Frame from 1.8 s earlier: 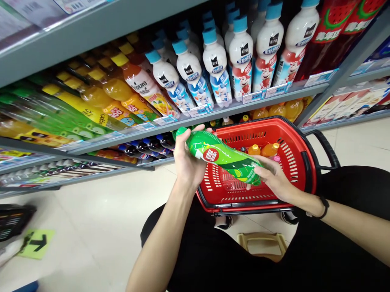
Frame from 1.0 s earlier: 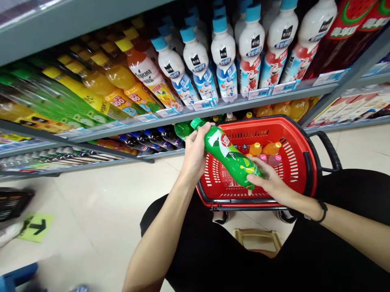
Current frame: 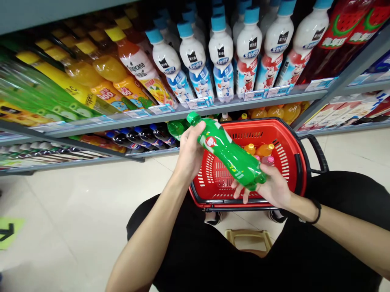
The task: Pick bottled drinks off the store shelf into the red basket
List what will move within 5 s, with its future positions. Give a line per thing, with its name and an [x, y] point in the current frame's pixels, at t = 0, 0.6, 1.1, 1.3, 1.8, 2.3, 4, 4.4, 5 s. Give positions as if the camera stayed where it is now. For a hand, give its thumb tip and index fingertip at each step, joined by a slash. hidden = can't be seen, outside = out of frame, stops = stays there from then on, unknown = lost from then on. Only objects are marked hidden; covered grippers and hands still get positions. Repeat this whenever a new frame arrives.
green 7up bottle: [228, 152] [220, 148] [221, 145] [227, 151] [227, 160] hidden [231, 161] stops
left hand: [204, 120]/[209, 124] [190, 116]/[204, 122] [211, 119]/[211, 130] [234, 140]/[224, 148] [234, 155]/[227, 159] unknown
right hand: [256, 164]/[233, 173] [247, 175]/[250, 149] [248, 168]/[247, 141] [251, 169]/[253, 150] [268, 176]/[266, 168] [260, 175]/[262, 171] unknown

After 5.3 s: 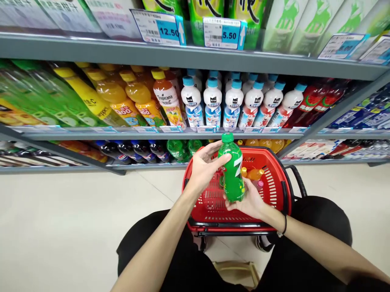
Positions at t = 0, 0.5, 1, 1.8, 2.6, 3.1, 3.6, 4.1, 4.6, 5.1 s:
green 7up bottle: [232, 169] [244, 182] [240, 177] [228, 168] [230, 170] [235, 174] [235, 177] [218, 182] [218, 181] hidden
left hand: [232, 157]/[225, 142] [252, 189]/[244, 167] [242, 176]/[236, 158] [189, 143]/[214, 141] [185, 147]/[221, 143] [199, 151]/[228, 145] [234, 168]/[229, 151] [220, 183]/[215, 177] [218, 184]/[215, 180] [217, 190]/[217, 177]
right hand: [240, 175]/[226, 187] [243, 183]/[230, 198] [243, 186]/[234, 198] [244, 187]/[250, 172] [252, 177]/[245, 166] [246, 176]/[236, 186] [247, 173]/[234, 189] [257, 168]/[256, 174] [259, 166]/[259, 171] [250, 172]/[247, 176]

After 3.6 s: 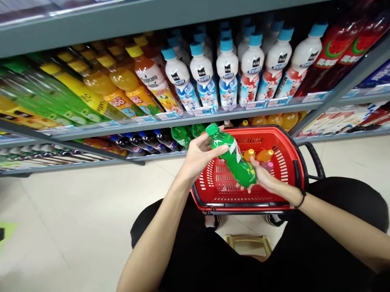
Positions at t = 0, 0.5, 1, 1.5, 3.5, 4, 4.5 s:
green 7up bottle: [233, 157] [219, 165] [221, 165] hidden [224, 163] stops
Pepsi bottle with blue and yellow label: hidden hidden hidden hidden hidden [185, 172] [172, 178]
left hand: [229, 148]/[225, 130] [227, 166]/[222, 161] [226, 168]/[223, 164] [225, 173]/[224, 160] [184, 152]/[196, 153] [160, 160]/[176, 138] [102, 157]/[156, 142]
right hand: [250, 153]/[238, 171] [263, 148]/[262, 154] [265, 145]/[266, 150] [257, 153]/[254, 157] unknown

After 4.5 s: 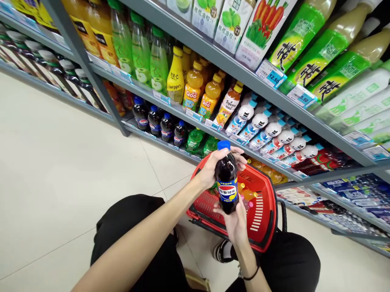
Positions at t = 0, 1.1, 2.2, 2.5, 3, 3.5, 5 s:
Pepsi bottle with blue and yellow label: [227, 179] [229, 190] [229, 200] [229, 201] [240, 194] [219, 194] hidden
left hand: [229, 149]/[243, 154] [217, 142]/[241, 154] [235, 162]/[256, 165] [243, 168]/[257, 168] [242, 185]/[225, 189] [217, 195]/[214, 192] [214, 193]/[217, 184]
right hand: [237, 202]/[232, 189] [235, 211]/[254, 208] [228, 222]/[221, 239] [228, 217]/[218, 235] [249, 200]/[239, 203] [263, 208]/[260, 208] unknown

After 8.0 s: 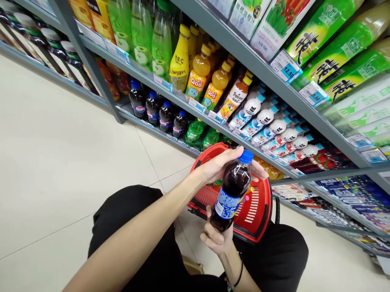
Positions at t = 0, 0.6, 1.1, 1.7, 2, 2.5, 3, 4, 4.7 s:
Pepsi bottle with blue and yellow label: [231, 193] [231, 198] [231, 185] [222, 185] [220, 187] [237, 190] [236, 199] [235, 187] [234, 185]
left hand: [245, 146]/[260, 177] [245, 158]/[257, 182] [239, 138]/[253, 168] [226, 129]/[239, 151] [229, 131]/[244, 154] [230, 133]/[258, 156] [248, 169]/[269, 182] [240, 141]/[244, 141] [241, 146]/[245, 146]
right hand: [226, 208]/[208, 217] [223, 212]/[206, 228] [237, 201]/[214, 208] [222, 216]/[240, 200] [220, 216]/[238, 201] [243, 204]/[222, 204] [230, 215]/[213, 236] [243, 210]/[220, 239] [250, 215]/[220, 221]

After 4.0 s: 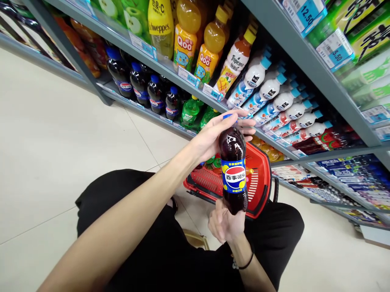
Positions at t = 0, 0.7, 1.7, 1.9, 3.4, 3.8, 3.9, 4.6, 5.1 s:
Pepsi bottle with blue and yellow label: [233, 166] [232, 164] [214, 170] [212, 170] hidden hidden hidden hidden hidden
left hand: [240, 112]/[245, 114] [240, 118]/[245, 120] [217, 174]/[213, 168] [215, 173]/[211, 168] [212, 174]/[216, 165] [214, 169]/[217, 163] [216, 167]/[218, 162] [209, 66]/[244, 111] [213, 85]/[231, 111]
right hand: [242, 191]/[218, 219] [250, 196]/[218, 202] [238, 201]/[233, 202] [244, 202]/[238, 203] unknown

